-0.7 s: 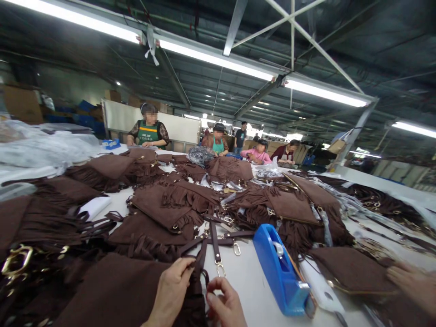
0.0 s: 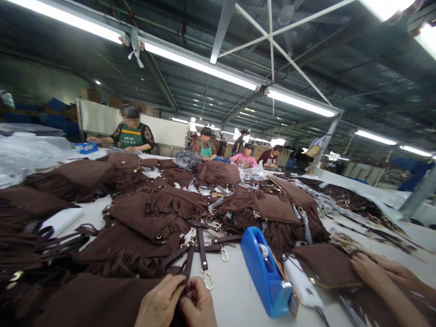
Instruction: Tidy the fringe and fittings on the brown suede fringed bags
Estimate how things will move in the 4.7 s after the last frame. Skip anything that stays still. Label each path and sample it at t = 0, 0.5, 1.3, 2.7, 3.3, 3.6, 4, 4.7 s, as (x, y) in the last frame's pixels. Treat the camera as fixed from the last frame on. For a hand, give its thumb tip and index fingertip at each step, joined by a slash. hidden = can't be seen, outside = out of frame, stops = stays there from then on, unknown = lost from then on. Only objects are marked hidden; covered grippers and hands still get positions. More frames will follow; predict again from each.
brown suede fringed bag: (106, 307) (107, 306) outside outside outside outside stops
left hand: (180, 286)/(187, 281) (193, 291)/(190, 301) (191, 307)/(187, 317) (180, 299)/(176, 312) (183, 289)/(180, 307) (181, 304)/(185, 283) (191, 298)/(193, 298) (191, 293)/(192, 301)
right hand: (178, 300)/(184, 299) (185, 294)/(187, 302) (199, 291)/(196, 304) (182, 297)/(176, 295) (183, 300)/(177, 291) (188, 298)/(182, 296) (193, 295)/(189, 300) (191, 300)/(186, 310)

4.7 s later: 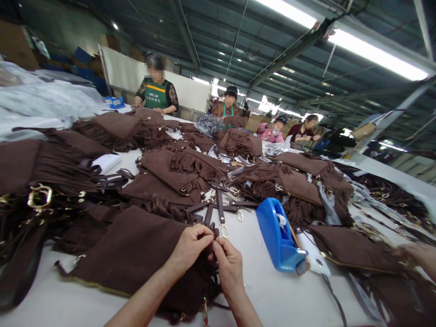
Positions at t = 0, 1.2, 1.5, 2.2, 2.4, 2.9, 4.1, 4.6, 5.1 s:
left hand: (213, 236)/(214, 242) (204, 225)/(210, 222) (210, 237)/(215, 232) (211, 232)/(210, 233) (209, 234)/(209, 235) (200, 227)/(199, 228) (191, 243)/(192, 231) (189, 244)/(192, 237) (188, 243)/(193, 241)
right hand: (213, 242)/(208, 247) (210, 235)/(205, 234) (213, 237)/(207, 235) (210, 239)/(212, 233) (210, 235)/(208, 237) (219, 235)/(219, 231) (214, 247)/(215, 240) (224, 248)/(223, 250) (258, 243)/(252, 243)

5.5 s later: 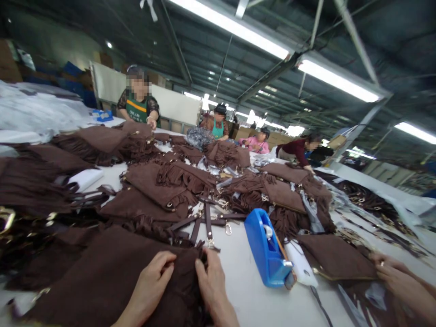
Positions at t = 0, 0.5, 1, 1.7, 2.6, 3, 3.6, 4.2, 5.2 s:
brown suede fringed bag: (116, 280) (121, 272) (125, 266) (118, 278) (119, 283) (122, 289) (110, 299) (119, 301) (123, 302)
right hand: (198, 260)/(198, 253) (206, 229)/(208, 225) (228, 258)/(223, 252) (213, 264)/(206, 263) (243, 278)/(236, 282) (213, 280)/(205, 286) (183, 257)/(180, 252) (195, 231)/(192, 230) (184, 238)/(181, 245)

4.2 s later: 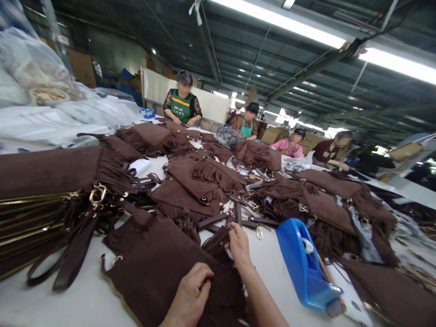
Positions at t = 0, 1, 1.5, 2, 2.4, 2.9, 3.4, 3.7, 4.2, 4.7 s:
brown suede fringed bag: (170, 274) (175, 276) (174, 275) (172, 274) (172, 276) (163, 257) (160, 260) (172, 274) stops
left hand: (207, 281)/(215, 285) (202, 232)/(202, 234) (202, 233)/(202, 238) (211, 246)/(211, 249) (209, 241)/(207, 244) (207, 234)/(204, 241) (196, 227)/(198, 229) (211, 246)/(211, 238) (207, 244)/(206, 236) (197, 239)/(195, 232)
right hand: (232, 228)/(229, 227) (223, 233)/(219, 239) (222, 236)/(218, 242) unknown

